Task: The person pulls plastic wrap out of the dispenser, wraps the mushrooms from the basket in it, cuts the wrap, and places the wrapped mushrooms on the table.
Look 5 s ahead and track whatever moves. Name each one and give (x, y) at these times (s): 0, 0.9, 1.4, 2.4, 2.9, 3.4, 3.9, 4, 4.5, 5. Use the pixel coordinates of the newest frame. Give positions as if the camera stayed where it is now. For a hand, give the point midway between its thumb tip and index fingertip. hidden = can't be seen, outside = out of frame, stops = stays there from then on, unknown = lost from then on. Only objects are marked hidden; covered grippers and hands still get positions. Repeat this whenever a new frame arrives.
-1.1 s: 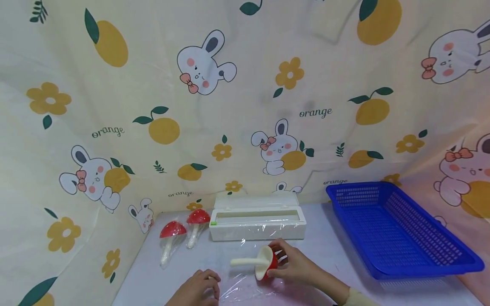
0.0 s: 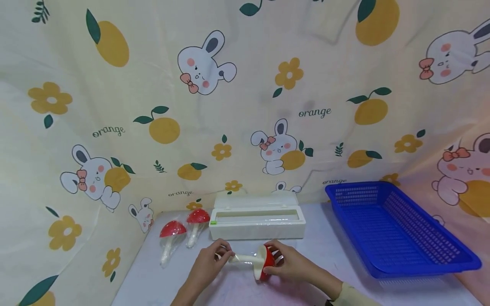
red-capped toy mushroom: (259, 261) (259, 261) (259, 261) (258, 259) (258, 257) (257, 252) (259, 243) (260, 241) (260, 234) (262, 220)
sheet of clear plastic wrap: (253, 257) (267, 260) (271, 261) (259, 252) (257, 251) (253, 247) (252, 238) (252, 237) (253, 232) (253, 221)
left hand: (237, 253) (243, 266) (243, 267) (244, 265) (243, 263) (242, 254) (244, 245) (244, 244) (245, 238) (242, 223)
right hand: (267, 258) (293, 282) (299, 288) (274, 244) (271, 243) (270, 244) (269, 243) (269, 241) (268, 233) (268, 219)

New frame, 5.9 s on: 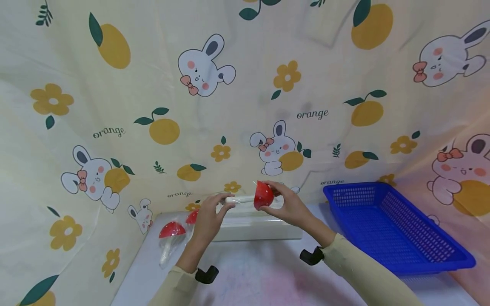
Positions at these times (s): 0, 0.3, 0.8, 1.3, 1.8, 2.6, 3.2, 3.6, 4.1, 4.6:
red-capped toy mushroom: (258, 196) (259, 191) (261, 183) (262, 177) (262, 191) (262, 235) (264, 254) (265, 251) (265, 246) (265, 243)
sheet of clear plastic wrap: (250, 201) (251, 197) (252, 190) (252, 185) (252, 198) (253, 230) (254, 244) stops
left hand: (239, 200) (240, 195) (240, 187) (240, 184) (239, 198) (242, 237) (247, 255) (249, 253) (250, 247) (249, 243)
right hand: (266, 196) (268, 190) (269, 182) (269, 177) (269, 191) (269, 232) (273, 251) (276, 251) (277, 247) (274, 244)

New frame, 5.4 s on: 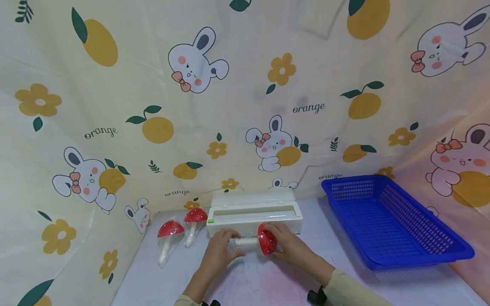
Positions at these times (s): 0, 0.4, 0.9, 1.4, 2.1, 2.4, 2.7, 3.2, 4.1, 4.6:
red-capped toy mushroom: (262, 241) (260, 242) (257, 243) (255, 242) (251, 244) stops
sheet of clear plastic wrap: (253, 241) (252, 241) (249, 243) (243, 243) stops
left hand: (246, 245) (245, 246) (243, 246) (228, 241) (214, 226) (220, 219) (222, 217) stops
right hand: (271, 242) (268, 245) (266, 244) (263, 241) (258, 227) (250, 220) (246, 216) (237, 213) (225, 216) (221, 218)

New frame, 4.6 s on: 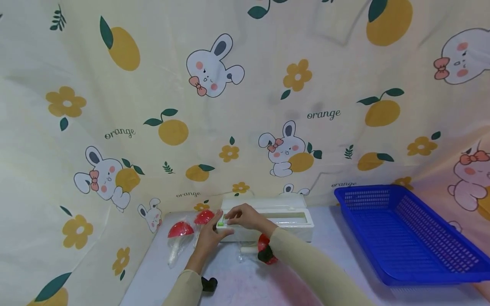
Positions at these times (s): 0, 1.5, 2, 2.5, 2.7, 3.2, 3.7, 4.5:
green sliding cutter tab: (220, 224) (220, 224) (221, 223) (225, 223) (229, 224) (241, 224) (275, 224) (304, 223)
right hand: (231, 221) (227, 224) (228, 223) (232, 224) (236, 225) (248, 225) (282, 225) (310, 225)

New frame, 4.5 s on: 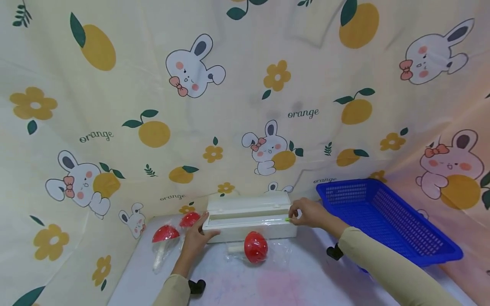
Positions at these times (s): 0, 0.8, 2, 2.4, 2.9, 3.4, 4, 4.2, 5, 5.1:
left hand: (218, 220) (218, 220) (217, 224) (220, 233) (226, 244) (234, 254) (239, 259) (237, 254) (241, 252) (241, 252)
right hand: (294, 221) (299, 221) (291, 222) (289, 225) (285, 235) (277, 247) (269, 254) (273, 246) (274, 243) (273, 241)

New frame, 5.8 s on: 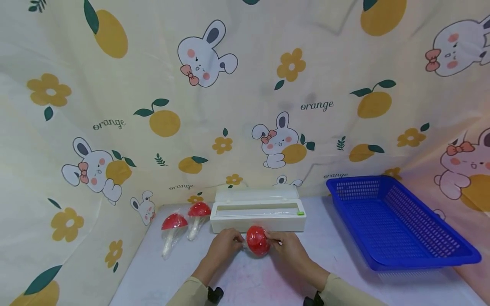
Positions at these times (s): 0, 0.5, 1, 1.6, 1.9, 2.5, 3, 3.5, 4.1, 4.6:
right hand: (270, 239) (268, 239) (265, 246) (267, 237) (268, 236) (270, 235) (273, 236) (273, 233) (278, 234) (278, 229)

